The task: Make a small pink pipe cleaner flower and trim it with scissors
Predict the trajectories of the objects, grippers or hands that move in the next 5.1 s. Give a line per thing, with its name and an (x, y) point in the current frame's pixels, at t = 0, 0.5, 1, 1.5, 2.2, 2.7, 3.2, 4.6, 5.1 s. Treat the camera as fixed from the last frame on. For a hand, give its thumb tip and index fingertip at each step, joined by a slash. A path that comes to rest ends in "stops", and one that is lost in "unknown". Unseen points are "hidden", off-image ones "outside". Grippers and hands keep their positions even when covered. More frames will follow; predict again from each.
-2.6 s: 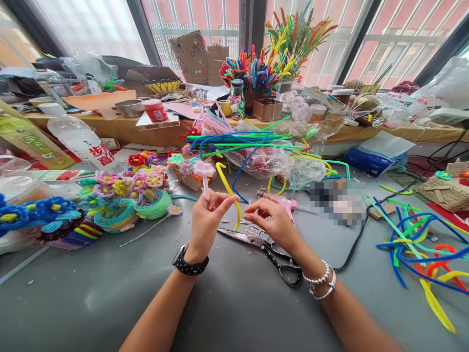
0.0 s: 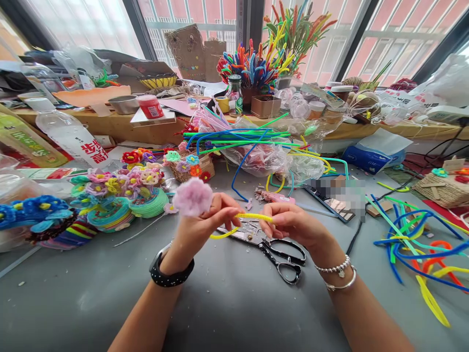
pink pipe cleaner flower: (193, 198) (230, 188) (228, 177) (228, 179) (230, 182) (233, 183) (229, 181) (230, 180) (233, 182)
long yellow pipe cleaner: (242, 217) (247, 279) (235, 288) (234, 286) (236, 288) (235, 287) (235, 286) (245, 290) (245, 292)
left hand: (236, 209)/(212, 222) (259, 236)/(228, 237) (248, 214)/(223, 220) (248, 215)/(223, 222) (250, 216)/(223, 222) (251, 216)/(224, 222) (248, 214)/(222, 221) (252, 216)/(227, 224) (253, 219)/(229, 225)
right hand: (272, 222)/(273, 230) (267, 203)/(269, 212) (256, 208)/(255, 206) (259, 213)/(254, 210) (257, 209)/(258, 216) (255, 218)/(258, 222) (253, 211)/(253, 214) (259, 202)/(261, 216) (256, 206)/(262, 219)

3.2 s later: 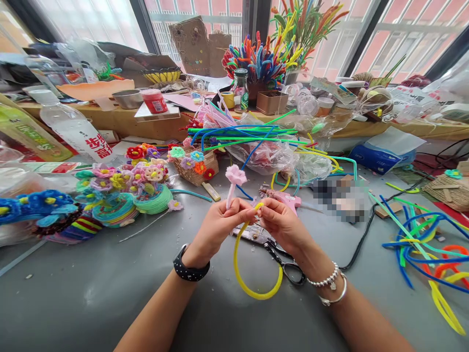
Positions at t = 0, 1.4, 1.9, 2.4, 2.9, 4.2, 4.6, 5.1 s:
pink pipe cleaner flower: (235, 178) (237, 178) (240, 179) (238, 178) (212, 166) (177, 161) (194, 163) (206, 168)
long yellow pipe cleaner: (243, 286) (251, 287) (252, 290) (258, 285) (234, 267) (198, 257) (205, 257) (218, 259)
large black-handled scissors: (269, 246) (269, 246) (269, 246) (269, 246) (270, 245) (268, 245) (274, 220) (266, 239)
left hand: (255, 213)/(228, 220) (259, 215)/(233, 223) (260, 218)/(235, 223) (261, 217)/(236, 223) (239, 202)/(215, 212) (209, 189)/(206, 193) (224, 194)/(205, 204) (232, 197)/(211, 206)
right hand: (261, 209)/(260, 212) (266, 200)/(268, 215) (263, 204)/(269, 218) (269, 195)/(267, 210) (299, 271)/(292, 261) (280, 260)/(282, 276) (285, 250)/(275, 252) (296, 286)/(276, 275)

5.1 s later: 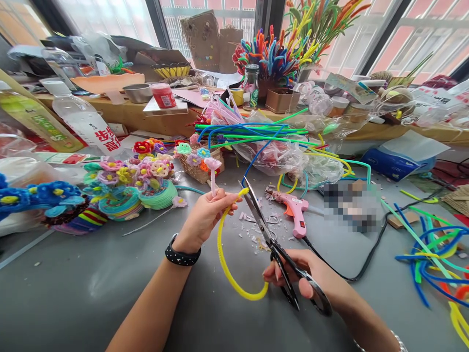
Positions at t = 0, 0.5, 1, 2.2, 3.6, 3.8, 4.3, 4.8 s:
pink pipe cleaner flower: (213, 166) (221, 170) (233, 175) (240, 183) (251, 188) (235, 174) (200, 159) (196, 160)
long yellow pipe cleaner: (224, 266) (223, 263) (220, 261) (220, 268) (206, 238) stops
large black-handled scissors: (273, 244) (266, 243) (261, 237) (256, 233) (282, 225) (279, 228) (244, 230) (244, 231)
left hand: (238, 198)/(215, 205) (241, 202)/(218, 206) (241, 203)/(223, 207) (232, 206)/(223, 212) (235, 204)/(231, 207) (230, 198)/(224, 202) (215, 186)/(197, 195) (212, 184)/(194, 196)
right hand: (304, 299)/(280, 283) (290, 284)/(267, 277) (274, 256)/(261, 266) (260, 244)/(264, 258) (284, 239)/(282, 249) (277, 241)/(280, 253) (237, 244)/(248, 254) (240, 253)/(247, 261)

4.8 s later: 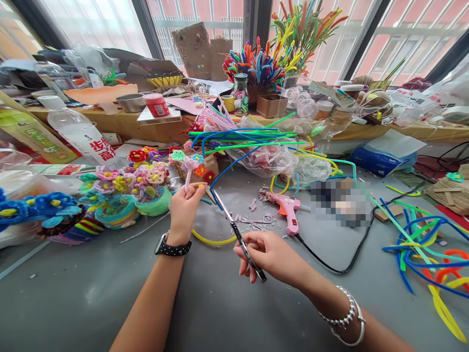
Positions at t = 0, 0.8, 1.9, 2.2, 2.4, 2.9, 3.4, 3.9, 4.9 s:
pink pipe cleaner flower: (191, 166) (220, 177) (208, 170) (210, 171) (210, 171) (213, 172) (216, 172) (216, 172) (234, 179)
large black-handled scissors: (237, 231) (254, 223) (224, 222) (222, 226) (223, 242) stops
small silver scissors: (256, 225) (256, 225) (256, 225) (256, 225) (256, 225) (256, 225) (256, 227) (263, 217) (256, 219)
tiny yellow pipe cleaner piece: (202, 185) hidden hidden hidden hidden hidden hidden hidden (248, 209)
left hand: (206, 188)/(190, 201) (217, 197)/(210, 202) (210, 191)/(207, 197) (215, 194)/(209, 199) (216, 193)/(211, 199) unknown
right hand: (234, 252)/(242, 259) (250, 233)/(259, 248) (217, 248)/(227, 247) (215, 258)/(221, 251) (220, 250)/(213, 237) (270, 232)/(269, 225) (269, 230)/(266, 231) (265, 229)/(268, 230) (261, 229)/(270, 218)

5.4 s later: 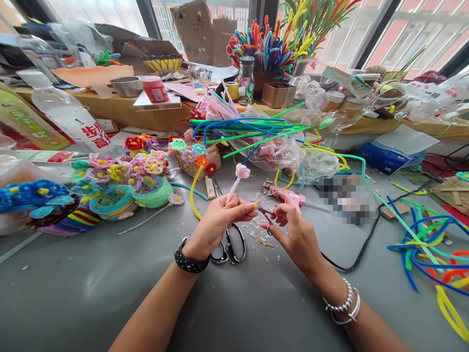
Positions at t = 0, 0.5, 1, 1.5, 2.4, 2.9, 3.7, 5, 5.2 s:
pink pipe cleaner flower: (241, 173) (241, 174) (240, 173) (233, 169) (253, 186) (254, 187) (254, 187) (250, 185) (248, 183)
small silver scissors: (267, 215) (267, 216) (271, 216) (268, 220) (279, 225) (282, 223) (279, 226) (269, 235) (280, 219)
tiny yellow pipe cleaner piece: (255, 205) (256, 206) (256, 204) (246, 197) (246, 209) (246, 209) (245, 208) (243, 206) (244, 204)
left hand: (255, 207)/(229, 211) (257, 208)/(229, 212) (255, 207)/(230, 211) (248, 204)/(225, 209) (243, 211)/(233, 214) (243, 211)/(234, 215) (245, 211)/(235, 215) stops
right hand: (264, 225)/(274, 216) (263, 225)/(273, 218) (268, 225)/(274, 220) (271, 231)/(271, 222) (285, 233)/(283, 232) (286, 231)/(285, 230) (284, 238)/(283, 238) (274, 238)/(271, 239) (284, 228)/(282, 229)

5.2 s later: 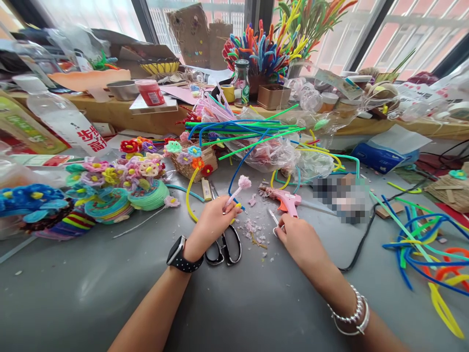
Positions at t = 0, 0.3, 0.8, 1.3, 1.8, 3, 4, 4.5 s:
pink pipe cleaner flower: (243, 184) (253, 190) (256, 191) (253, 184) (253, 185) (264, 194) (261, 212) (268, 214)
small silver scissors: (275, 220) (269, 226) hidden hidden hidden hidden (275, 231) (275, 231)
tiny yellow pipe cleaner piece: (239, 205) (249, 217) (255, 220) (253, 214) (251, 214) (259, 221) (284, 211) (273, 217)
left hand: (239, 209)/(226, 213) (250, 220)/(233, 221) (257, 222)/(246, 226) (254, 215)/(231, 217) (256, 218)/(244, 222) (258, 221)/(251, 224) (255, 214)/(263, 216) (262, 221)/(268, 213)
right hand: (280, 229)/(278, 230) (270, 222)/(266, 225) (258, 221)/(258, 226) (256, 217)/(252, 223) (258, 217)/(257, 218) (259, 215)/(262, 229) (289, 211)/(287, 220) (280, 217)/(279, 219)

